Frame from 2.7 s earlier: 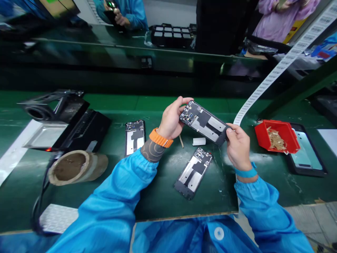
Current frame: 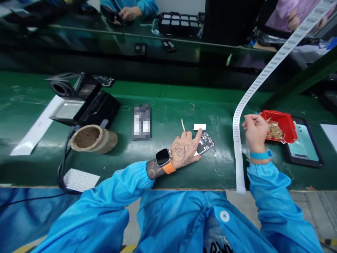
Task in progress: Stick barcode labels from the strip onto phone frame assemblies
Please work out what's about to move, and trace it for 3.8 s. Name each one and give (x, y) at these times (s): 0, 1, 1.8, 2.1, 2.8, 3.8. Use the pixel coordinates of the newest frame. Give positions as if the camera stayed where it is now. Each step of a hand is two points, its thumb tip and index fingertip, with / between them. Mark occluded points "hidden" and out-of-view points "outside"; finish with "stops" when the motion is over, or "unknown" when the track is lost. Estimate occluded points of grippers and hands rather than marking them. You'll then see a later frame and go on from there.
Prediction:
black phone frame assembly: (200, 145) (179, 128) (184, 133) (183, 132) (179, 133) (182, 132)
folded white backing paper: (200, 126) (202, 127) (202, 131) (201, 130) (206, 124) (235, 127)
left hand: (201, 157)/(201, 129) (166, 119)/(186, 119) (177, 127)/(189, 121) (176, 125)/(188, 121) (172, 123)/(188, 121) (174, 123)/(186, 122)
right hand: (244, 115)/(243, 116) (203, 125)/(203, 126) (208, 122)/(209, 135) (206, 123)/(203, 131) (206, 126)/(208, 124) (237, 121)/(236, 119)

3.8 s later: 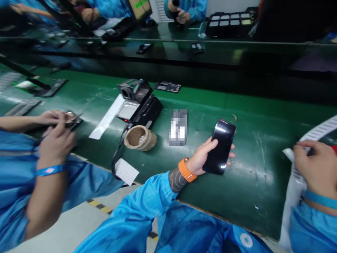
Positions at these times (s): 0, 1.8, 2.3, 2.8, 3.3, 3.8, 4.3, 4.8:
black phone frame assembly: (220, 147) (275, 138) (248, 73) (255, 83) (256, 84) (258, 87) (259, 87) (259, 93)
folded white backing paper: (289, 155) hidden (263, 158) (271, 149) (293, 147) (302, 149) (271, 143) (279, 145)
left hand: (218, 139)/(227, 137) (270, 116)/(294, 123) (218, 70)/(267, 68) (228, 72)/(277, 74) (231, 72)/(279, 72) (234, 78)/(273, 82) (238, 79)/(278, 81) (246, 80)/(284, 84)
right hand: (294, 147)/(293, 144) (249, 155)/(249, 153) (258, 156)/(255, 156) (270, 152)/(263, 138) (282, 149)/(278, 143) (291, 150)/(289, 147) (274, 144)/(270, 143) (287, 143)/(279, 137)

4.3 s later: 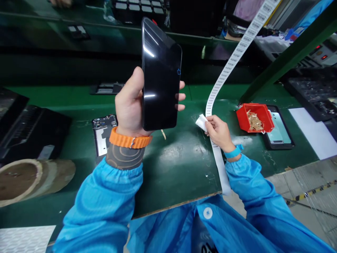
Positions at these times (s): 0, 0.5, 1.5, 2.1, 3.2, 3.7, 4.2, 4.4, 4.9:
black phone frame assembly: (161, 75) (161, 82) (192, 115) (188, 112) (199, 116) (198, 115) (146, 131) (137, 137) (136, 137)
black phone frame assembly: (110, 89) (110, 89) (110, 89) (110, 89) (110, 89) (110, 89) (110, 89) (110, 89) (170, 88)
folded white backing paper: (202, 123) (207, 123) hidden (208, 123) (289, 110) (278, 109) (261, 114) (255, 116) (255, 116)
left hand: (133, 68)/(175, 68) (140, 69)/(177, 70) (185, 104)/(204, 110) (181, 98)/(200, 109) (202, 126)/(199, 102) (199, 126)/(194, 102) (156, 134)/(139, 120) (149, 134)/(135, 119) (165, 97)/(164, 81)
right hand: (204, 123)/(203, 123) (211, 120)/(206, 116) unknown

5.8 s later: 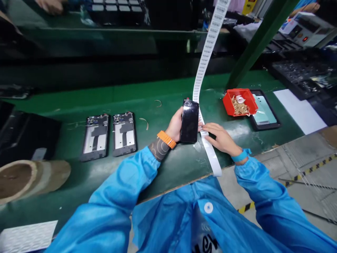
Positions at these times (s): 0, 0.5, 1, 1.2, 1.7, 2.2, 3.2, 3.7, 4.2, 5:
black phone frame assembly: (190, 122) (188, 123) (181, 120) (185, 119) (198, 120) (154, 101) (156, 102) (160, 103) (166, 112) (166, 114)
small barcode label: hidden (204, 129) (203, 132) (204, 132) (188, 129) (169, 125) hidden hidden hidden hidden
left hand: (183, 107)/(198, 114) (186, 107)/(198, 116) (180, 106)/(195, 113) (182, 104)/(198, 109) (184, 100)/(199, 106) (152, 90)/(172, 91) (151, 90)/(170, 93) (154, 85)/(169, 93) (171, 102)/(177, 97) (165, 95)/(178, 93)
right hand: (206, 138)/(200, 131) (205, 130)/(201, 129) (205, 134)/(200, 133) (205, 134)/(200, 132) (213, 137)/(211, 139) (168, 121)/(173, 125) (170, 123)/(181, 126) (175, 117)/(177, 110) (179, 112)/(188, 120) (181, 114)/(186, 112)

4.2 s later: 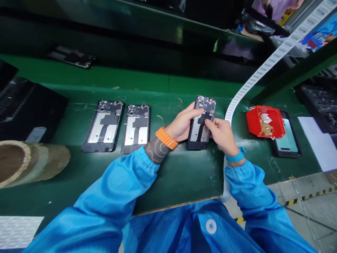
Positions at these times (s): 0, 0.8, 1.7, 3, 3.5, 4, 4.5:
black phone frame assembly: (202, 123) (201, 125) (204, 126) (206, 122) (194, 120) stops
left hand: (204, 109)/(209, 103) (197, 98)/(210, 99) (196, 97)/(215, 103) (194, 111)/(195, 110) (185, 84)/(199, 91) (188, 87)/(200, 91) (190, 92)/(197, 92)
right hand: (204, 120)/(211, 130) (207, 122)/(213, 122) (208, 122)/(212, 112) (219, 118)/(220, 117) (194, 132)/(193, 124) (195, 132)/(192, 125) (196, 131)/(195, 126)

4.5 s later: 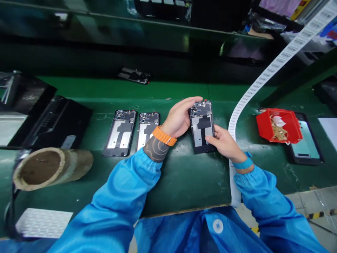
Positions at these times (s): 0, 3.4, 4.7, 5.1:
black phone frame assembly: (202, 126) (141, 28) stops
right hand: (203, 137)/(202, 131) (219, 121)/(217, 123) (218, 122)/(217, 124) (221, 119)/(217, 123)

